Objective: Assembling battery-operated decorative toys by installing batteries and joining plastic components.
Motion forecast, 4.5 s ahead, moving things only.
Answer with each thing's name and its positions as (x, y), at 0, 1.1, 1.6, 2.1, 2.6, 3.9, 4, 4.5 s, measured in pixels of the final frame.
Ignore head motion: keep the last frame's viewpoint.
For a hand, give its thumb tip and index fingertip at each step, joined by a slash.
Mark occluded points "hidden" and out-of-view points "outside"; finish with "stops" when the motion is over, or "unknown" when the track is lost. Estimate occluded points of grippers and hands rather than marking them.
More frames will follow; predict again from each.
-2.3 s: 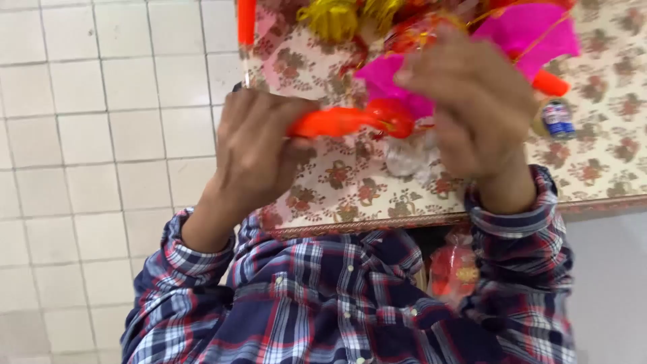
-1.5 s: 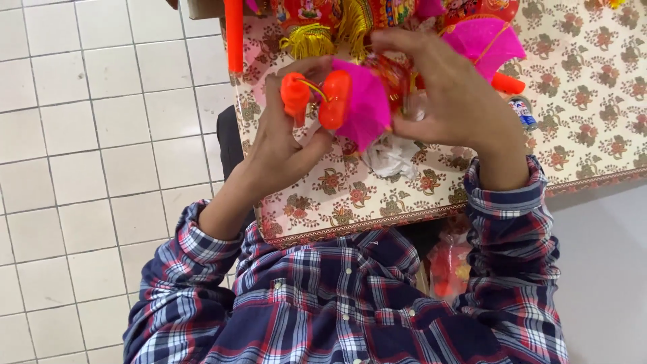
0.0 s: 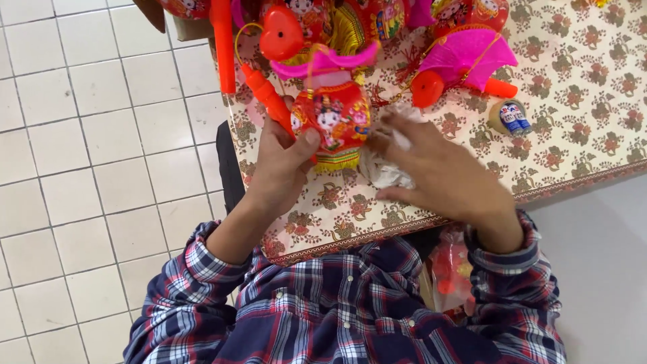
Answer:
red toy lantern with pink roof and orange handle: (330, 109) (330, 114) (354, 131) (362, 144) (345, 131) (365, 148) (358, 141) (359, 138)
crumpled white tissue: (386, 152) (399, 147) (398, 174) (410, 151) (379, 142) (423, 144) (395, 149) (407, 139)
left hand: (314, 131)/(304, 104) (311, 134)/(310, 100) (342, 172)/(313, 128) (367, 193)/(350, 128) (359, 176)/(312, 143) (346, 191)/(324, 150) (339, 185)/(314, 149) (341, 179)/(326, 122)
right hand: (375, 194)/(365, 137) (374, 164)/(369, 139) (388, 171)/(383, 155) (399, 167)/(438, 127) (400, 139)/(384, 126) (415, 156)/(399, 153) (404, 153)/(392, 155) (416, 151)/(412, 144)

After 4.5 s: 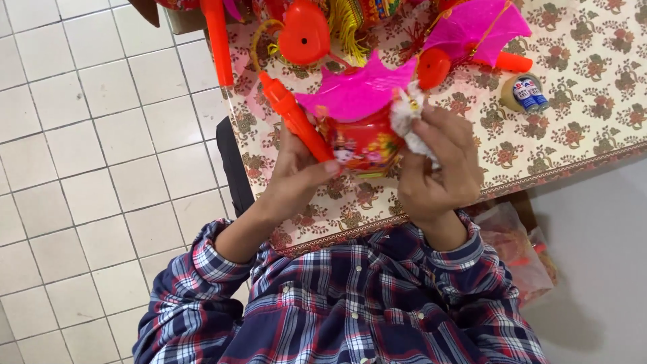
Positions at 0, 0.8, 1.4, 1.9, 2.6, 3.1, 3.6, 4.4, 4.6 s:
red toy lantern with pink roof and orange handle: (360, 123) (345, 120) (363, 140) (327, 108) (345, 138) (345, 118) (340, 133) (355, 132) (359, 119)
crumpled white tissue: (410, 121) (405, 118) (427, 85) (371, 149) (384, 156) (378, 157) (370, 164) (415, 118) (413, 124)
left hand: (342, 167)/(326, 108) (325, 163)/(318, 96) (342, 183)/(338, 106) (296, 147)/(295, 101) (322, 180)/(309, 114) (324, 161)/(305, 92) (332, 190)/(303, 111) (335, 182)/(310, 107) (336, 163)/(308, 119)
right hand: (420, 133)/(415, 126) (407, 140)/(392, 152) (405, 129)/(396, 119) (370, 174)/(370, 172) (394, 173)/(384, 164) (391, 178)/(383, 169) (390, 209)/(379, 142) (413, 136)/(394, 113) (418, 136)/(410, 104)

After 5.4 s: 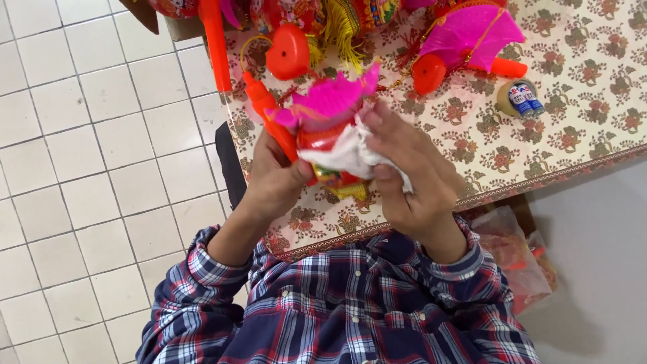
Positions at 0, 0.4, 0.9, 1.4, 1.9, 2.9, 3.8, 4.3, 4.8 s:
red toy lantern with pink roof and orange handle: (330, 126) (334, 123) (325, 129) (339, 130) (324, 134) (338, 128) (321, 125) (321, 131) (342, 151)
crumpled white tissue: (354, 154) (375, 152) (378, 151) (379, 155) (381, 160) (394, 131) (419, 156) (351, 180) (398, 158)
left hand: (311, 170)/(313, 121) (302, 169)/(297, 118) (316, 181)/(300, 117) (346, 181)/(322, 137) (314, 185)/(301, 132) (334, 172)/(299, 125) (326, 161)/(287, 122) (331, 166)/(267, 120) (349, 176)/(321, 147)
right hand: (378, 166)/(371, 137) (388, 157)/(392, 124) (382, 158)/(391, 113) (396, 145)/(381, 100) (388, 159)/(371, 105) (396, 133)/(405, 93) (408, 149)/(420, 138) (358, 176)/(345, 173) (380, 142)/(392, 141)

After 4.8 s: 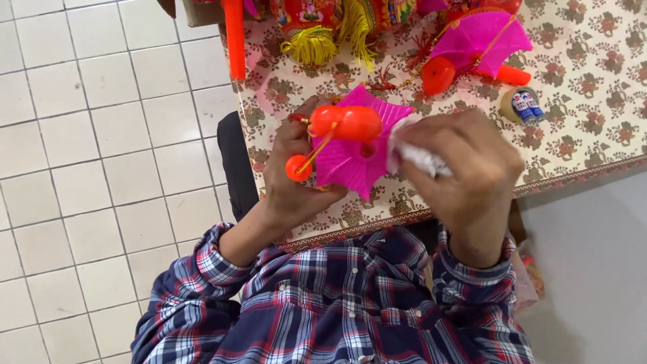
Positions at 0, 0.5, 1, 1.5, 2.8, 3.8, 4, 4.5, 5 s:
red toy lantern with pink roof and orange handle: (356, 144) (377, 169) (382, 188) (379, 146) (339, 116) (457, 89) (496, 95) (545, 91) (527, 87)
crumpled white tissue: (412, 152) (413, 146) (419, 171) (507, 156) (438, 141) (389, 148) stops
left hand: (360, 169)/(336, 139) (365, 204)/(343, 189) (368, 192)/(356, 189) (376, 189)/(340, 156) (340, 150)/(297, 108) (413, 95)/(418, 43) (453, 99)/(442, 94) (504, 88)/(494, 83) (508, 92)/(498, 68)
right hand: (395, 136)/(407, 134) (391, 151)/(403, 141) (399, 162)/(401, 161) (487, 146)/(521, 133) (433, 125)/(442, 120) (454, 139)/(528, 94) (499, 142)/(566, 85) (547, 128)/(588, 102) (554, 137)/(570, 109)

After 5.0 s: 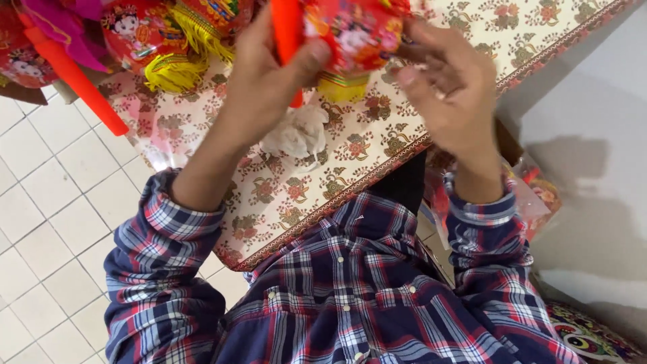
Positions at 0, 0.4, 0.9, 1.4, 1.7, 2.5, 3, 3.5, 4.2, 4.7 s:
red toy lantern with pink roof and orange handle: (352, 30) (329, 30) (371, 42) (254, 57) (223, 70) (248, 75) (253, 75) (275, 74) (263, 76) (231, 63)
crumpled white tissue: (296, 131) (296, 131) (296, 131) (296, 131) (305, 108) (318, 79) (304, 93) (328, 79) (336, 60) (309, 63)
left hand: (325, 48)/(323, 22) (294, 36)/(300, 30) (344, 50)/(335, 49) (187, 70)/(181, 20) (176, 85)/(192, 86) (200, 94)/(229, 110) (224, 114)/(247, 100) (276, 115)/(229, 69) (220, 114)/(236, 127) (189, 87)/(203, 103)
right hand: (405, 70)/(407, 34) (438, 42)/(435, 31) (420, 66)/(418, 56) (331, 147)/(332, 109) (311, 120)/(309, 115) (304, 90)/(317, 77) (299, 108)/(299, 98) (329, 74)/(327, 50) (319, 84)/(312, 79) (317, 81)/(301, 61)

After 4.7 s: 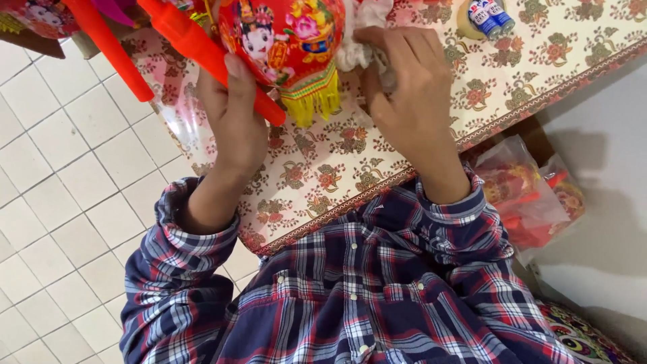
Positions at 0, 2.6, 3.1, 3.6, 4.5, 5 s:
red toy lantern with pink roof and orange handle: (283, 35) outside outside outside outside outside
crumpled white tissue: (364, 40) (317, 41) stops
red toy lantern with pink roof and orange handle: outside outside outside outside (386, 88) (349, 107)
left hand: (234, 61)/(245, 80) outside outside outside (355, 116)/outside (318, 72)/(317, 64)

